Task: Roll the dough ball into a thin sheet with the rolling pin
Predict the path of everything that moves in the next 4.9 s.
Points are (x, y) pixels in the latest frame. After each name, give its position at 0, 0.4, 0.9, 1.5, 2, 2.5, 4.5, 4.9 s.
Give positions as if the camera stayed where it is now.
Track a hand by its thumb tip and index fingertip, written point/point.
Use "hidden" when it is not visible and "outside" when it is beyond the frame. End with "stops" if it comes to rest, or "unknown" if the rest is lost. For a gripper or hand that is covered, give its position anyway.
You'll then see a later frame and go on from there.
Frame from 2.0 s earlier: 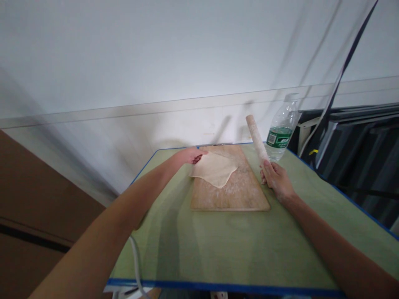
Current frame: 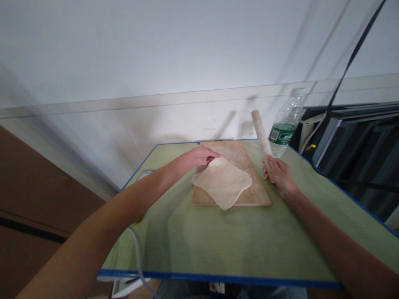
wooden rolling pin: (264, 144) (257, 144) (229, 175) (228, 175) (228, 168) (230, 164) (229, 154) (228, 155)
left hand: (222, 160)/(219, 156) (216, 149)/(212, 144) (209, 162)/(210, 163) (219, 166)/(216, 161) (218, 153)/(214, 153) (215, 146)/(210, 153) (215, 138)/(213, 143) (217, 141)/(213, 146)
right hand: (268, 155)/(265, 165) (262, 157)/(264, 168) (244, 178)/(250, 178) (237, 175)/(239, 166) (234, 158)/(233, 155) (236, 149)/(236, 149) unknown

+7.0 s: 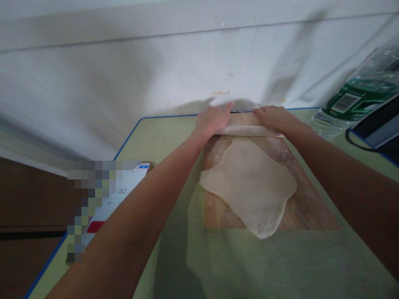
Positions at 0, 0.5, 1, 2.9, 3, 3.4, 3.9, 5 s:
wooden rolling pin: (246, 131) (249, 142) (253, 168) (258, 178) (258, 182) (251, 171) (247, 158) (247, 145)
left hand: (232, 102)/(220, 116) (235, 136)/(221, 136) (242, 191)/(219, 161) (244, 189)/(218, 172) (244, 192)/(219, 174) (241, 161)/(227, 155) (240, 136)/(228, 138) (232, 112)/(219, 127)
right hand: (253, 110)/(254, 116) (269, 137)/(265, 143) (282, 181)/(276, 164) (286, 182)/(285, 180) (284, 188)/(282, 183) (267, 169)/(265, 153) (257, 147)/(248, 137) (269, 121)/(269, 129)

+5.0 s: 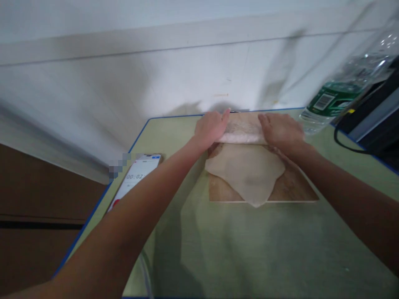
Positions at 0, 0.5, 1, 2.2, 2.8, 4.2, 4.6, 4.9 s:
wooden rolling pin: (244, 139) (247, 150) (244, 142) (244, 131) (248, 139) (245, 131) (243, 128) (241, 126)
left hand: (230, 110)/(219, 124) (233, 148)/(220, 139) (234, 126)/(224, 130) (230, 113)/(222, 121) (231, 130)/(221, 137) (225, 114)/(221, 123) (226, 108)/(223, 117) (225, 105)/(222, 113)
right hand: (261, 117)/(262, 125) (266, 151)/(261, 140) (255, 136)/(254, 130) (255, 119)/(252, 125) (265, 136)/(261, 141) (256, 118)/(256, 122) (254, 116)/(255, 118) (251, 115)/(254, 113)

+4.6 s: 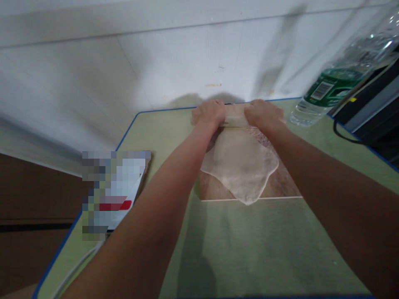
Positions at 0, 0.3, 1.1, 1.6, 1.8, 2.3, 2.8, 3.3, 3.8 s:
wooden rolling pin: (237, 121) (235, 119) (236, 120) (237, 127) (237, 135) (249, 115) (257, 115) (253, 113) (255, 113)
left hand: (218, 100)/(215, 110) (218, 97)/(215, 106) (219, 104)/(215, 112) (220, 120)/(213, 122) (218, 135)/(214, 129) (198, 152)/(196, 160) (205, 158)/(205, 155) (218, 156)/(206, 155) (213, 156)/(203, 149)
right hand: (248, 109)/(249, 111) (245, 107)/(248, 105) (248, 109)/(245, 110) (252, 122)/(249, 126) (250, 134)/(250, 136) (268, 132)/(271, 127) (274, 130)/(276, 127) stops

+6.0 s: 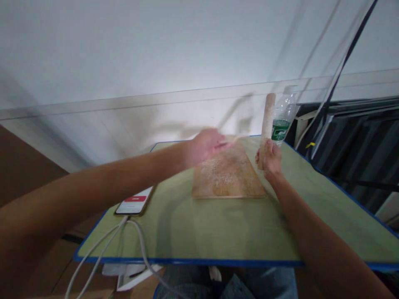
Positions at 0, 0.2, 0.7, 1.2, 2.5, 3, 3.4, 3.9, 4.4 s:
wooden rolling pin: (267, 130) (262, 132) (227, 155) (228, 159) (227, 149) (227, 147) (227, 150) (227, 156) (226, 165)
flattened dough sheet: (227, 141) (223, 166) stops
left hand: (222, 141)/(227, 132) (244, 211)/(240, 195) (201, 140)/(203, 128) (221, 152)/(212, 154) (215, 133)/(214, 138) (214, 129)/(214, 134) (215, 140)/(215, 144) (216, 151)/(209, 155) (215, 163)/(204, 162)
right hand: (268, 135)/(263, 148) (266, 136)/(261, 149) (240, 159)/(242, 155) (236, 157)/(236, 153) unknown

